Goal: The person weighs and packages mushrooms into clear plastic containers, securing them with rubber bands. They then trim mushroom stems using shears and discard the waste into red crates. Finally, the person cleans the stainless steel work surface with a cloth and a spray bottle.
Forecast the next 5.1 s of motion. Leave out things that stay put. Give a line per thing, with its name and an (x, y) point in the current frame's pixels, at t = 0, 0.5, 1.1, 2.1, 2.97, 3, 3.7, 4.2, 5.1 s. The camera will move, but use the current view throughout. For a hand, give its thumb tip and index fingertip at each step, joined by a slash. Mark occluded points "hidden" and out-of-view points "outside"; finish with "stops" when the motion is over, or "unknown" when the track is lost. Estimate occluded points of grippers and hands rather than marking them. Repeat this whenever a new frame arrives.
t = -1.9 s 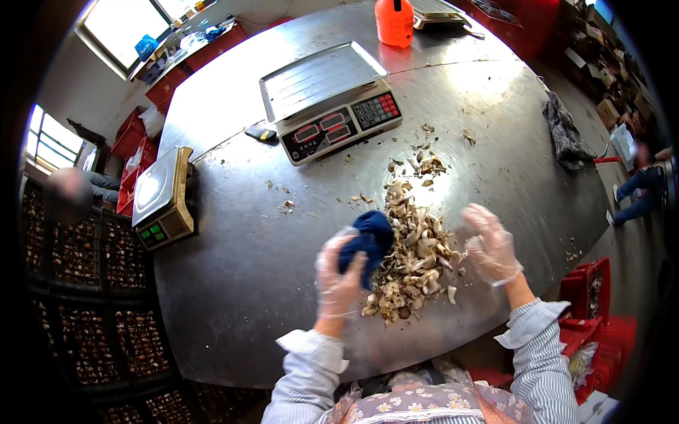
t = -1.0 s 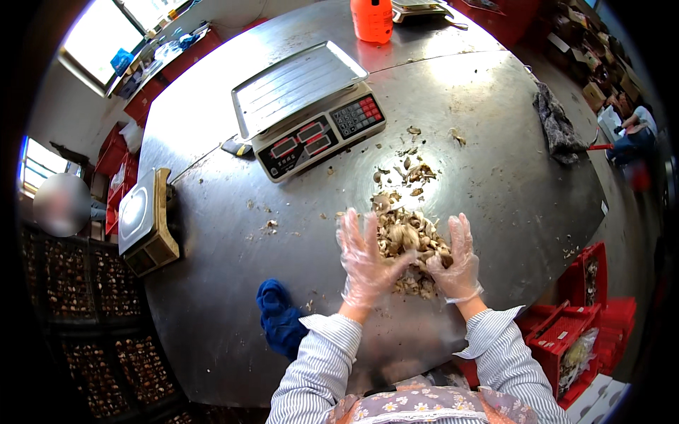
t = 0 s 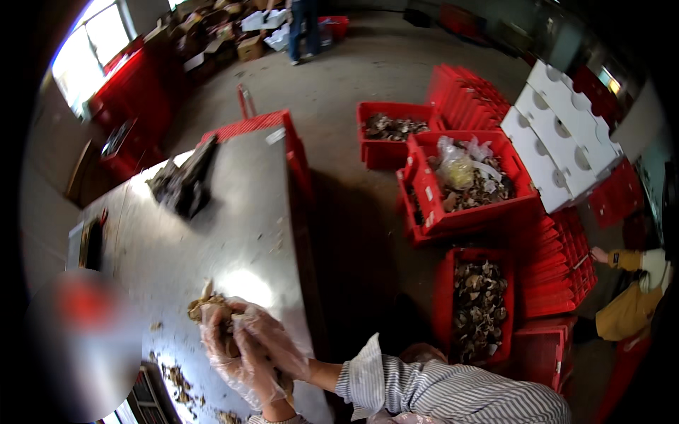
large heap of mushroom trimmings: (223, 323) (483, 158) hidden hidden hidden hidden hidden hidden hidden
handful of mushroom scraps: (196, 397) (196, 397) (196, 397) (201, 400) (226, 373) (236, 360) hidden hidden hidden
left hand: (239, 325)/(221, 310) (486, 157)/(480, 145) (301, 350)/(259, 362) (196, 402)/(189, 396) (201, 375)/(207, 358) (208, 363)/(217, 344) (395, 238)/(395, 235) outside outside
right hand: (250, 320)/(234, 305) (500, 165)/(488, 166) (433, 206)/(412, 209) (194, 401)/(187, 395) (225, 357)/(220, 356) (241, 343)/(234, 341) (502, 186)/(489, 178) (330, 205)/(322, 214) (147, 379)/(155, 383)

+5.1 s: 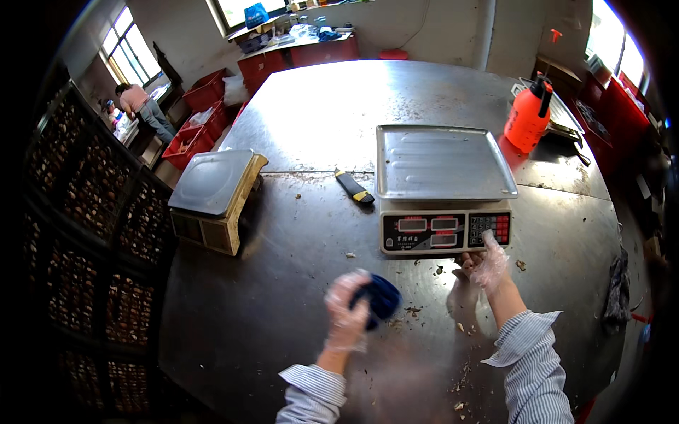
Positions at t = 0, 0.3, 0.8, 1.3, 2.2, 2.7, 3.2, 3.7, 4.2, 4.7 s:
blue cloth: (379, 298) (340, 229) (448, 321) (392, 310) (392, 310) (289, 327) (306, 374) (313, 361) (331, 317) (406, 365)
digital scale with red and black keypad: (443, 191) (452, 166) (447, 175) (447, 186) stops
yellow and black utility knife: (354, 188) (354, 188) (354, 188) (350, 179) (450, 174) stops
left hand: (365, 295)/(368, 276) (355, 245)/(359, 224) (441, 320)/(459, 300) (365, 184)/(342, 171) (436, 230)/(438, 206) (272, 338)/(264, 324) (320, 384)/(318, 372) (299, 359)/(292, 345) (352, 339)/(345, 323) (399, 372)/(399, 364)
right hand: (486, 230)/(477, 237) (502, 194)/(498, 201) (494, 209)/(492, 223) (469, 270)/(466, 245) (484, 343)/(479, 312) (413, 296)/(413, 257) (469, 374)/(455, 343) (430, 334)/(422, 303) (385, 336)/(362, 327) (482, 329)/(473, 308)

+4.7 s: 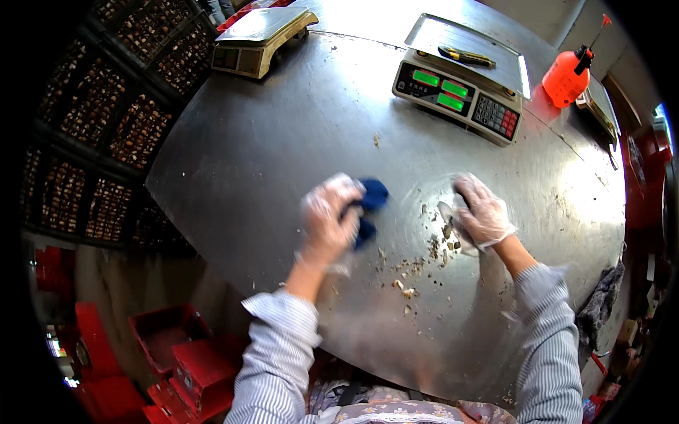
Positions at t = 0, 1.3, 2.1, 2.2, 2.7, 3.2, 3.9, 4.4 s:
blue cloth: (366, 207) (340, 270) (340, 270) (340, 270) (340, 270) (340, 270) (338, 249) (507, 385)
small pile of mushroom crumbs: (430, 254) (407, 296) (371, 344) (369, 346) (354, 376) hidden hidden hidden
left hand: (357, 210)/(359, 195) (305, 350)/(309, 326) (337, 349)/(340, 333) (336, 349)/(338, 337) (320, 383)/(332, 392) outside (275, 402)/(278, 396) (227, 304)/(232, 298)
right hand: (456, 216)/(453, 189) (408, 300)/(398, 276) (540, 263)/(539, 250) (488, 290)/(487, 274) (340, 362)/(335, 363) (308, 378)/(315, 371) (320, 274)/(317, 243) (521, 371)/(537, 363)

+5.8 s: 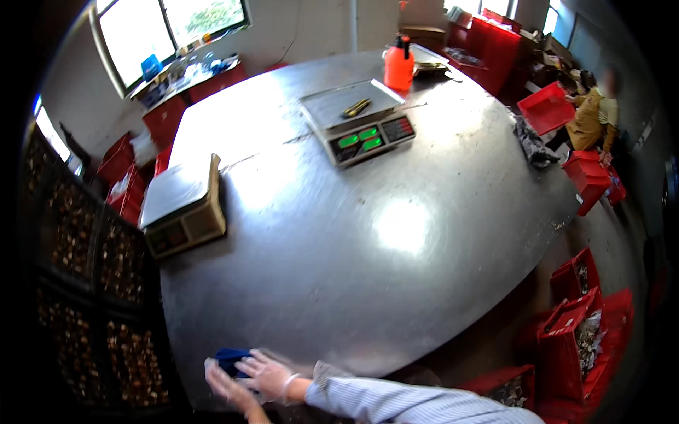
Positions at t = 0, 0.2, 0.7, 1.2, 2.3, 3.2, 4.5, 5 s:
blue cloth: (233, 361) (305, 256) (396, 192) (577, 241) (477, 213) (455, 144) (409, 96) (420, 89)
left hand: (218, 367)/(214, 361) (237, 356)/(229, 348) (309, 274)/(296, 262) (306, 264)/(292, 258) (506, 225)/(500, 206) (470, 170)/(454, 159) (441, 169)/(429, 162) (443, 166)/(431, 157)
right hand: (264, 383)/(248, 371) (319, 292)/(312, 278) (399, 224)/(399, 207) (569, 234)/(574, 231) (487, 237)/(485, 213) (468, 163)/(458, 153) (417, 108)/(412, 103) (421, 102)/(417, 90)

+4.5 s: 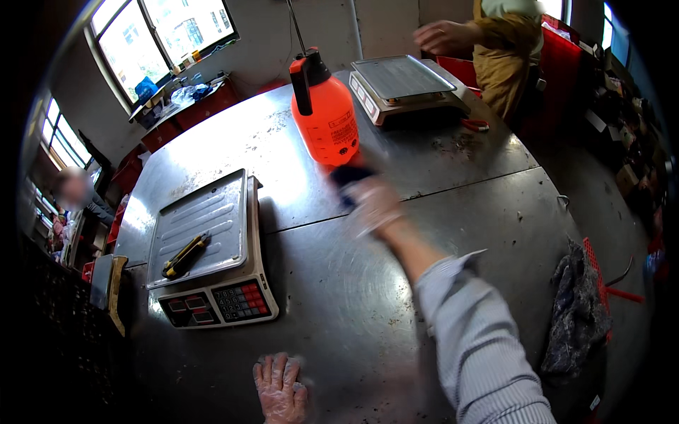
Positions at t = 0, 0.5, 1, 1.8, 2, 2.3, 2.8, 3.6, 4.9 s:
blue cloth: (348, 180) (356, 175) (450, 145) (397, 146) (365, 168) (325, 380) (309, 362) (301, 283) outside
left hand: (304, 385)/(296, 362) (308, 384)/(296, 360) (308, 389)/(299, 364) (306, 383)/(296, 360) (309, 382)/(293, 355) (280, 381)/(265, 356) (279, 376)/(263, 352) (290, 393)/(275, 371) outside
right hand: (366, 202)/(360, 189) (360, 201)/(354, 173) (447, 147)/(459, 154) (400, 158)/(406, 159) (379, 195)/(375, 184) (370, 385)/(346, 378) (348, 390)/(340, 382) (340, 293)/(322, 286) outside

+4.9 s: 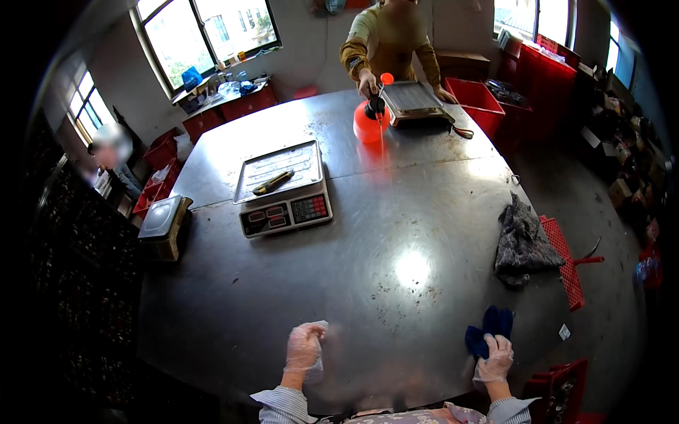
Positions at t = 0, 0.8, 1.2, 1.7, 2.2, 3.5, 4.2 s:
blue cloth: (489, 332) (485, 354) (429, 382) (325, 367) (325, 367) (325, 367) (358, 371)
digital scale with red and black keypad: (283, 190) (283, 190) (283, 190) (283, 190) (292, 192) (418, 166) (418, 166)
left hand: (315, 332)/(323, 329) (258, 355)/(257, 337) (246, 304)/(243, 285) (239, 243)/(244, 252) (251, 213)/(260, 212) (264, 348)/(261, 341) (295, 378)/(297, 374)
right hand: (485, 356)/(488, 338) (489, 368)/(494, 351) (435, 381)/(441, 366) (337, 348)/(344, 331) (342, 196)/(345, 199) (355, 384)/(355, 356) (352, 390)/(356, 369)

